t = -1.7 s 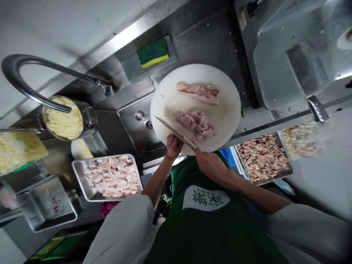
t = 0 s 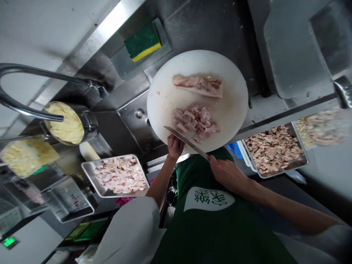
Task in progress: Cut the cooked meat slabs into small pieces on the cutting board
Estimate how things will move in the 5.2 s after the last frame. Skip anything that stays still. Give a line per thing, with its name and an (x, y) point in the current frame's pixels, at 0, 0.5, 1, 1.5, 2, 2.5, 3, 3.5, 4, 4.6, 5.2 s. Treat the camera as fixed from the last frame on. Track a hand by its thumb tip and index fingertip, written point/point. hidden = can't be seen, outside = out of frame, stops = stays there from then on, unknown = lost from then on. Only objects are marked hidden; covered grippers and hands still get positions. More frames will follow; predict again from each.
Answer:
steel cleaver: (185, 141) (168, 123) (173, 134) (184, 140) (171, 133) (181, 139) (166, 126) (172, 136) (186, 143) (172, 136) (169, 135)
right hand: (210, 160)/(206, 160) (194, 142)/(194, 142) (211, 160)/(206, 159) (209, 158)/(204, 157) (204, 154)/(200, 154) (208, 157)/(204, 157) (192, 143)/(190, 142) (208, 158)/(204, 157) (213, 162)/(211, 163) (204, 156)/(200, 155) (198, 151)/(194, 151)

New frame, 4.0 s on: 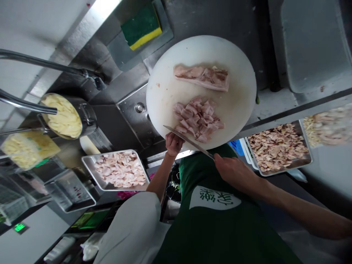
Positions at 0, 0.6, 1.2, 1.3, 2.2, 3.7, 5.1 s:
steel cleaver: (187, 140) (173, 132) (170, 131) (163, 126) (179, 139) (195, 105) (196, 120)
large pile of meat slices: (198, 118) (198, 118) (198, 118) (198, 118) (198, 118) (194, 131) (189, 131)
short chunk of cooked meat: (177, 136) (176, 138) (175, 138) (174, 137) (174, 140) (172, 131) (171, 130)
left hand: (181, 137)/(180, 136) (180, 138)/(179, 137) (179, 137)/(177, 137) (178, 137)/(177, 136) (179, 139)/(176, 136) (180, 137)/(168, 128) (209, 140)/(193, 123)
right hand: (216, 160)/(213, 161) (207, 154)/(202, 153) (200, 149)/(195, 148) (188, 138)/(186, 139) (209, 155)/(203, 155) (222, 134)/(226, 137) (204, 158)/(210, 162)

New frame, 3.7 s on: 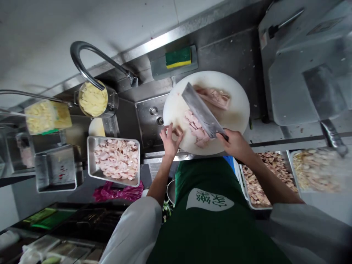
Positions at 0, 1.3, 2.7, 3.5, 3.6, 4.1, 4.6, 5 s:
steel cleaver: (202, 111) (200, 123) (206, 123) outside outside outside outside (347, 192)
large pile of meat slices: (197, 128) (194, 124) (100, 169) hidden hidden hidden hidden hidden
left hand: (183, 135)/(176, 126) (207, 137)/(198, 121) (163, 133)/(164, 126) (209, 127)/(212, 121) (216, 129)/(219, 125) (247, 143)/(247, 145) (247, 146)/(248, 146) (242, 146)/(244, 145)
right hand: (218, 136)/(220, 141) (199, 156)/(203, 161) (215, 165)/(221, 168) (340, 224)/(333, 233) (338, 221)/(331, 231) (334, 222)/(327, 232) (321, 213)/(318, 224) (316, 220)/(311, 229)

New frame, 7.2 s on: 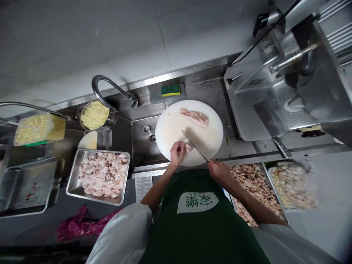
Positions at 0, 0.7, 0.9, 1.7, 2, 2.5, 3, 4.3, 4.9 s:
steel cleaver: (195, 146) (190, 145) (191, 147) (190, 144) (184, 133) (190, 146) (187, 131) (182, 124) (232, 124)
left hand: (185, 146)/(185, 144) (188, 149)/(192, 148) (188, 149)/(192, 148) (189, 148)/(192, 147) (189, 148)/(191, 146) (188, 148)/(190, 147) (188, 148)/(190, 146) (186, 149)/(189, 148) (206, 147)/(205, 137)
right hand: (209, 164)/(209, 164) (207, 167)/(204, 165) (208, 172)/(204, 170) (204, 165)/(200, 162) (200, 154)/(197, 151) (207, 171)/(202, 168) (201, 152)/(197, 147) (192, 143)/(191, 143) (229, 150)/(231, 156)

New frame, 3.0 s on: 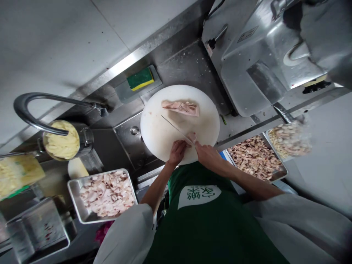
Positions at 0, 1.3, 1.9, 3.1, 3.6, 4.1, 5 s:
steel cleaver: (178, 130) (169, 124) (230, 111) (207, 141) (209, 142) (195, 148) (198, 145)
short chunk of cooked meat: (182, 144) (181, 144) (182, 145) (182, 145) (180, 154) (180, 166) (180, 166)
small handful of meat slices: (191, 137) (191, 137) (193, 133) (106, 188) hidden hidden hidden
left hand: (185, 147)/(187, 144) (184, 149)/(186, 146) (204, 139)/(200, 129) (110, 182)/(110, 180) (182, 151)/(180, 150) (163, 156)/(165, 156) (182, 164)/(178, 151)
right hand: (201, 151)/(196, 144) (188, 142)/(187, 141) (234, 144)/(237, 150) (214, 157)/(222, 159) (219, 156)/(222, 158) (211, 164)/(214, 163) (206, 159)/(212, 163)

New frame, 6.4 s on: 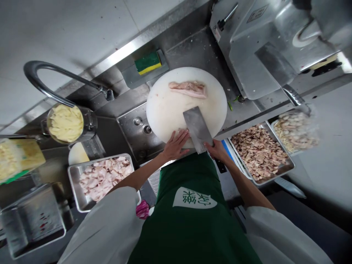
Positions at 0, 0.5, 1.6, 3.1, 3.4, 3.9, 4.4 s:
steel cleaver: (197, 129) (200, 137) (194, 133) (202, 126) (206, 127) (202, 127) (204, 131)
short chunk of cooked meat: hidden hidden (182, 134) (188, 131) (188, 134) (189, 132) (189, 131)
right hand: (205, 144)/(208, 148) (207, 151)/(212, 155) (199, 150)/(203, 154) (206, 142)/(209, 147) (208, 142)/(211, 148) (209, 143)/(213, 147) (214, 144)/(219, 148)

